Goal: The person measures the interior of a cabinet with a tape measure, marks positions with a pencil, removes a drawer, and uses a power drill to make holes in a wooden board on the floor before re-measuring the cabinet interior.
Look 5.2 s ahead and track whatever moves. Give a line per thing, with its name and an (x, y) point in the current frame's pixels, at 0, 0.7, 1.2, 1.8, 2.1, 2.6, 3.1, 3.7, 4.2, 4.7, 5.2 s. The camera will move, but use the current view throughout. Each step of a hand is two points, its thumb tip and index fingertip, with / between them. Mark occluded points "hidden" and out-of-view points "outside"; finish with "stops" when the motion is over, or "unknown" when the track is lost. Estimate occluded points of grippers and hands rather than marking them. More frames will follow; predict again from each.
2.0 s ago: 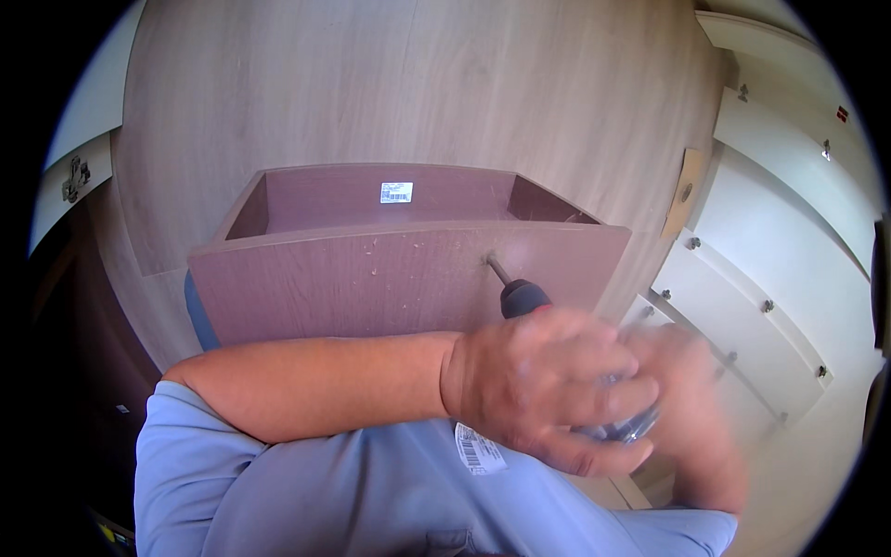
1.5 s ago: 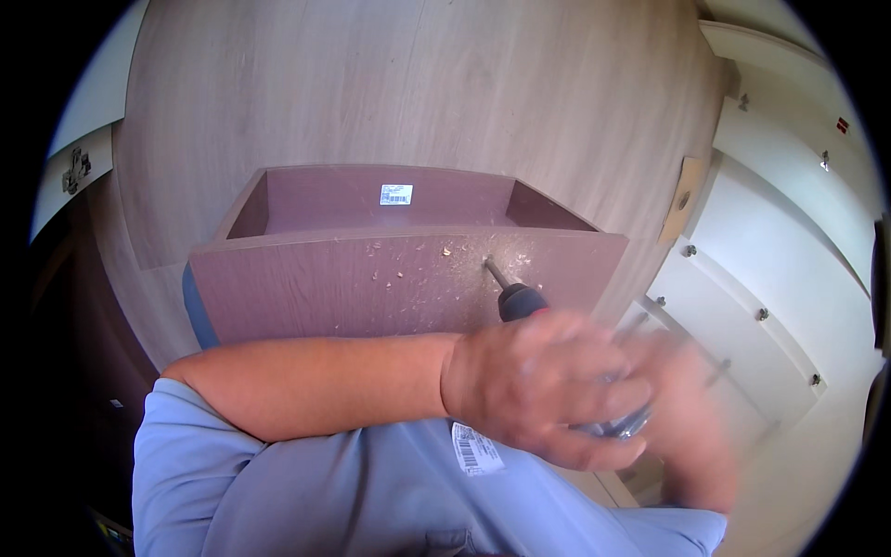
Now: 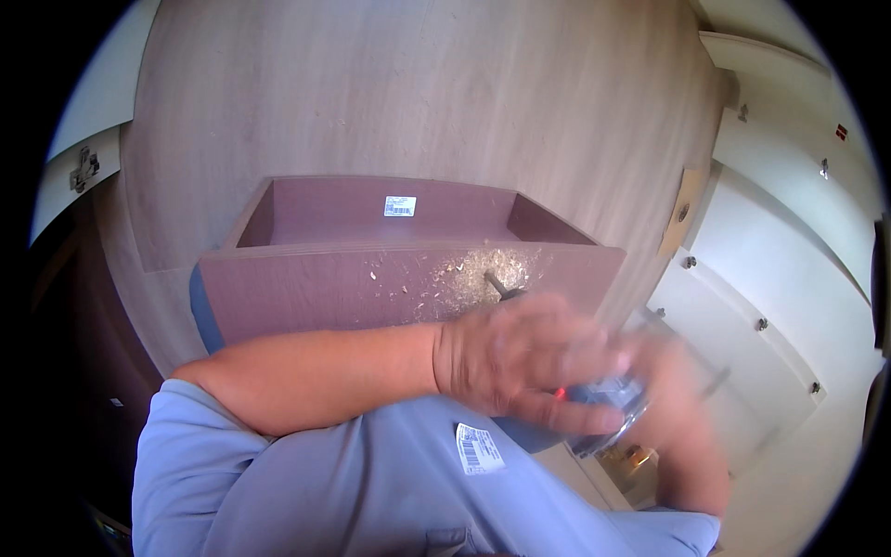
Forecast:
left hand: (572, 390)/(612, 428) (565, 399)/(603, 436) (568, 393)/(605, 431) (562, 393)/(600, 430) (569, 389)/(610, 418) (565, 396)/(604, 428) (565, 394)/(605, 420) (563, 399)/(605, 416) (551, 413)/(603, 406) (549, 405)/(611, 395) (561, 395)/(611, 399)
right hand: (580, 405)/(591, 346) (573, 408)/(588, 347) (576, 406)/(588, 345) (581, 403)/(595, 355) (583, 401)/(604, 363) (585, 399)/(601, 368) (580, 404)/(599, 367) (588, 399)/(595, 358) (573, 394)/(589, 359) (580, 386)/(591, 351) (588, 388)/(598, 356)

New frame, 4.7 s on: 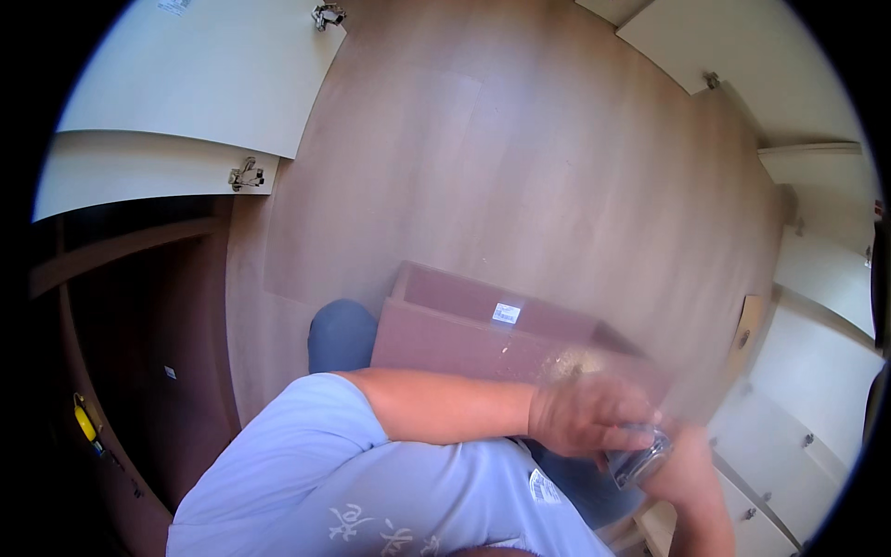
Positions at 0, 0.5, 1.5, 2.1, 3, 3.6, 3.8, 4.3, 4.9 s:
cordless power drill: (626, 446) (623, 446) (623, 442) (626, 450) (608, 494) (442, 540) (470, 556) (469, 538) (445, 536)
left hand: (600, 469)/(647, 447) (610, 457)/(646, 447) (611, 454)/(645, 446) (614, 455)/(643, 452) (566, 501)/(571, 486) (417, 529)/(448, 517) outside outside/(435, 551) (383, 521)/(417, 525)
right hand: (626, 460)/(638, 433) (632, 460)/(643, 435) (629, 457)/(638, 428) (631, 467)/(635, 422) (603, 502)/(631, 483) (504, 522)/(473, 532) (514, 508)/(510, 513) (501, 484)/(500, 487) (497, 495)/(470, 511)

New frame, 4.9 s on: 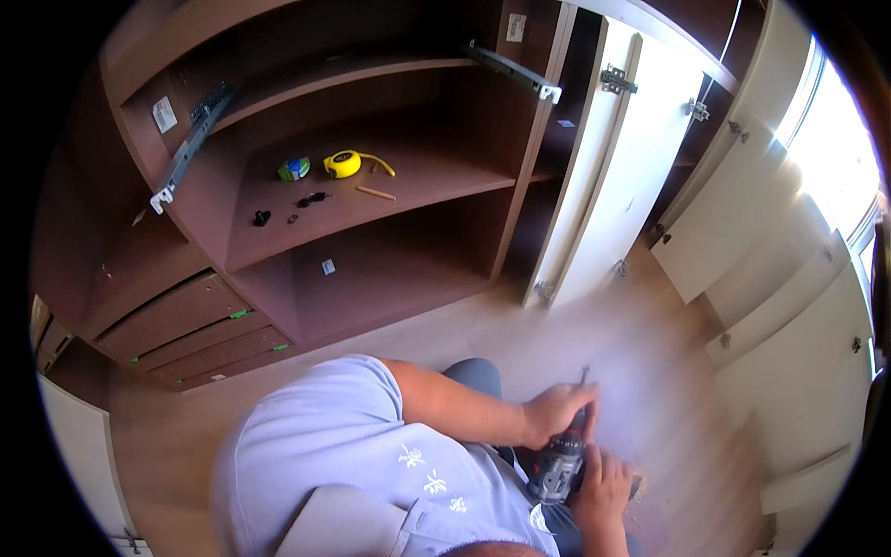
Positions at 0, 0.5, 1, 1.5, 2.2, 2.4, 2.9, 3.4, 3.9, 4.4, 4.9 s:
cordless power drill: (561, 460) (449, 206) (411, 155) (410, 146) (430, 154) stops
brown wooden drawer: (602, 450) (602, 450) (602, 450) (602, 450) (602, 450) (602, 450) (602, 450) (602, 450) (603, 476) (598, 465) (616, 460)
left hand: (598, 387)/(590, 413) (412, 134)/(420, 155) (381, 121)/(399, 125) (411, 107)/(406, 115) (569, 454)/(600, 424) (566, 454)/(597, 424) (567, 456)/(599, 426) (565, 448)/(594, 421) (567, 455)/(597, 425) (567, 472)/(580, 465) (349, 362)/(351, 355)
right hand: (579, 476)/(594, 443) (653, 482)/(675, 461) (640, 486)/(657, 470) (589, 456)/(623, 436) (597, 450)/(632, 442) (610, 471)/(644, 465) outside (579, 503)/(612, 479) (633, 545)/(654, 538) (639, 492)/(649, 485) (664, 473)/(660, 485)

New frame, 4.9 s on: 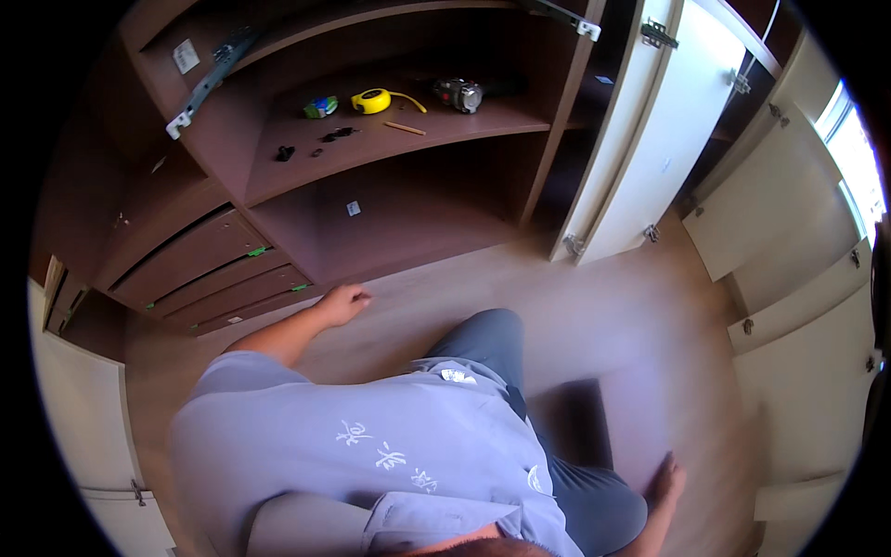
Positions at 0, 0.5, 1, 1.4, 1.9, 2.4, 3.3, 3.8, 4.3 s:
brown wooden drawer: (626, 432) (673, 453) (676, 455) (567, 302) hidden hidden hidden hidden hidden
yellow tape measure: (370, 102) (370, 102) (370, 102) (370, 102) (370, 102) (371, 107) (380, 95) (337, 64) outside
wooden pencil: (404, 128) (404, 128) (404, 128) (404, 128) (395, 128) hidden hidden (344, 69) outside
left hand: (366, 304)/(369, 297) (383, 232)/(389, 223) (309, 144)/(311, 138) (319, 149)/(318, 144) (323, 133)/(318, 121) (371, 127)/(363, 102) (372, 96)/(364, 97) (334, 109)/(319, 55) outside
right hand: (671, 452)/(666, 465) (685, 485)/(682, 492) (703, 416)/(713, 409) (584, 237)/(585, 222) (403, 133)/(406, 129) (406, 133)/(398, 124) (362, 155)/(369, 116) (326, 87)/(321, 79) outside

